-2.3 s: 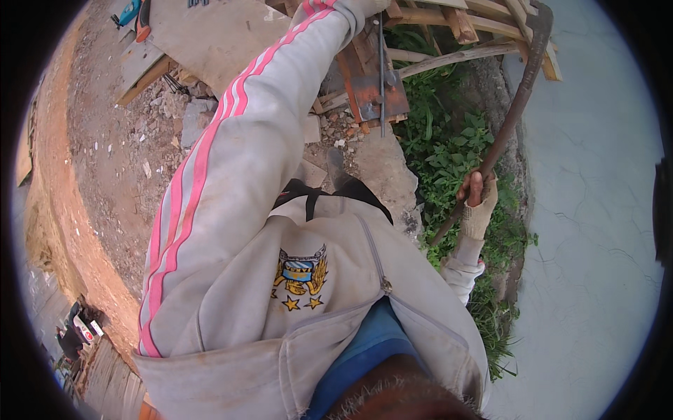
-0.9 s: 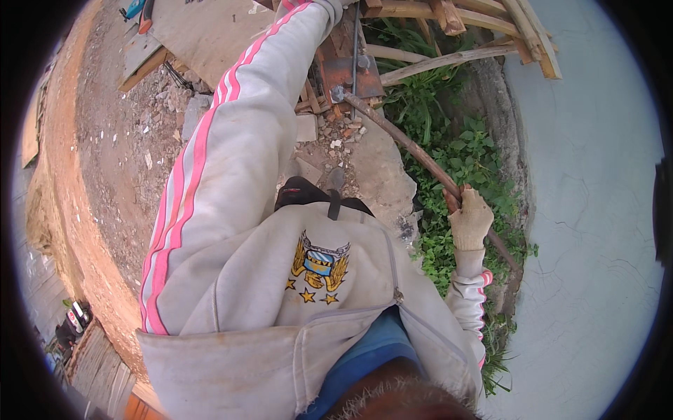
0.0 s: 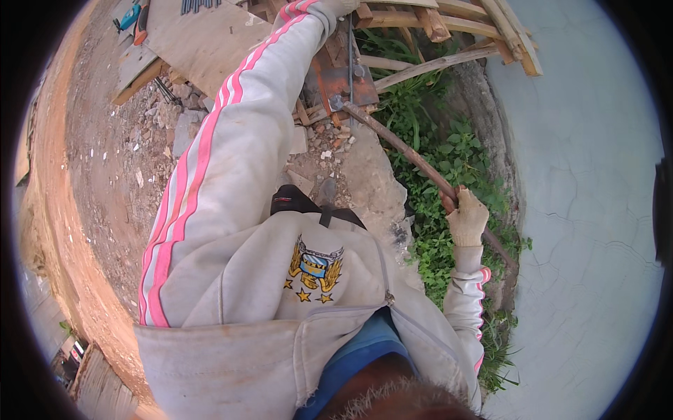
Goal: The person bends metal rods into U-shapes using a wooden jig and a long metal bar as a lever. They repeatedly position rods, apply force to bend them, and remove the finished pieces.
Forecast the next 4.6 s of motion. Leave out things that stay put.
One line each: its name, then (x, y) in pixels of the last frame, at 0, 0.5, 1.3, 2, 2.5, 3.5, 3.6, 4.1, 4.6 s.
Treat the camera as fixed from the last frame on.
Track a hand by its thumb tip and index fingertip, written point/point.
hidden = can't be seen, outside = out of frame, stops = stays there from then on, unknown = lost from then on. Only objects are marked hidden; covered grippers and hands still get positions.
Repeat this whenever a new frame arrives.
long rusty metal lever bar: (429, 170) (432, 176) (397, 231) (384, 232) (375, 244) (246, 225) (245, 219) (235, 163) (238, 175)
thin grey steel rod: (350, 29) (348, 21) (364, 30) (366, 9) (373, 13) (368, 44) (367, 50) (365, 21) (373, 6)
left hand: outside/(359, 6) outside/(349, 4) (368, 15)/(371, 10) (379, 23)/(389, 9) (385, 25)/(387, 19) (371, 30)/(388, 3) (370, 35)/(391, 4) (370, 37)/(382, 17) (374, 34)/(384, 29)
right hand: (445, 194)/(458, 193) (453, 219)/(473, 217) (388, 337)/(391, 341) (359, 335)/(364, 334) (314, 337)/(322, 341) (165, 273)/(159, 267) (163, 262)/(152, 258) (142, 184)/(136, 183) (146, 202)/(149, 210)

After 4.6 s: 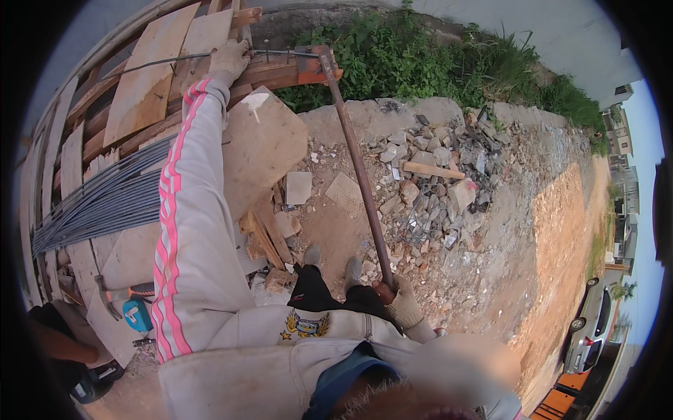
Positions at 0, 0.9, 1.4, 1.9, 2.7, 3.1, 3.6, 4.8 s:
long rusty metal lever bar: (361, 173) (532, 166) (574, 241) (568, 184) (405, 95) (407, 56) (372, 39) (346, 39)
thin grey steel rod: (221, 52) (175, 32) hidden hidden (354, 93) (334, 70) (320, 68) (284, 66)
left hand: (250, 54)/(245, 49) (216, 8)/outside unknown
right hand: (376, 284)/(381, 288) (466, 255)/(461, 262) (495, 247)/(490, 254) (495, 203)/(487, 202) (420, 161)/(419, 164) (426, 114)/(431, 119) (402, 74)/(412, 78) (384, 75)/(395, 81)

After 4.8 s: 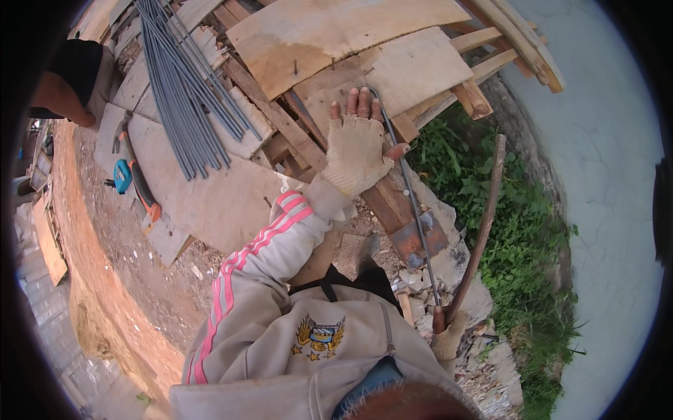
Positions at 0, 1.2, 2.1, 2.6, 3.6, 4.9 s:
long rusty metal lever bar: (482, 241) (473, 263) (489, 271) (494, 242) (482, 223) (480, 287)
thin grey steel rod: (412, 199) (427, 234) (425, 232) (423, 234) (415, 238) (409, 276)
left hand: (401, 149)/(372, 100) (407, 157)/(378, 89) (406, 146)/(373, 81) (403, 148)/(371, 83) (389, 143)/(363, 82) (409, 154)/(394, 98)
right hand: (439, 306)/(439, 314) (445, 304)/(445, 309) (511, 309)/(518, 313) (537, 274)/(540, 273) (553, 277)/(555, 271) (469, 372)/(476, 370)

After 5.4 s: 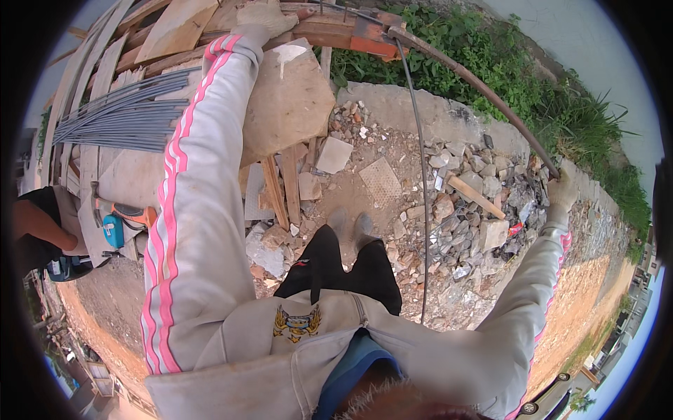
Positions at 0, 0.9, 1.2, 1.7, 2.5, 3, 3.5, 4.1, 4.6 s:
long rusty metal lever bar: (489, 94) (493, 121) (489, 114) (476, 119) (487, 142) (472, 136) (465, 134) (482, 142) (408, 119)
thin grey steel rod: (415, 110) (400, 123) (397, 116) (388, 124) (369, 136) (360, 132) (363, 120) (361, 111) (375, 111)
left hand: (300, 14)/outside (317, 13)/outside (313, 13)/outside (307, 13)/outside (316, 14)/outside (317, 12)/outside (316, 11)/outside (301, 0)/outside outside
right hand: (555, 178)/(558, 170) (540, 230)/(545, 223) (541, 213)/(545, 212) (519, 223)/(523, 220) (508, 255)/(513, 256) (483, 258)/(486, 259) (480, 256)/(485, 257) (416, 209)/(421, 210) (341, 171)/(344, 168)

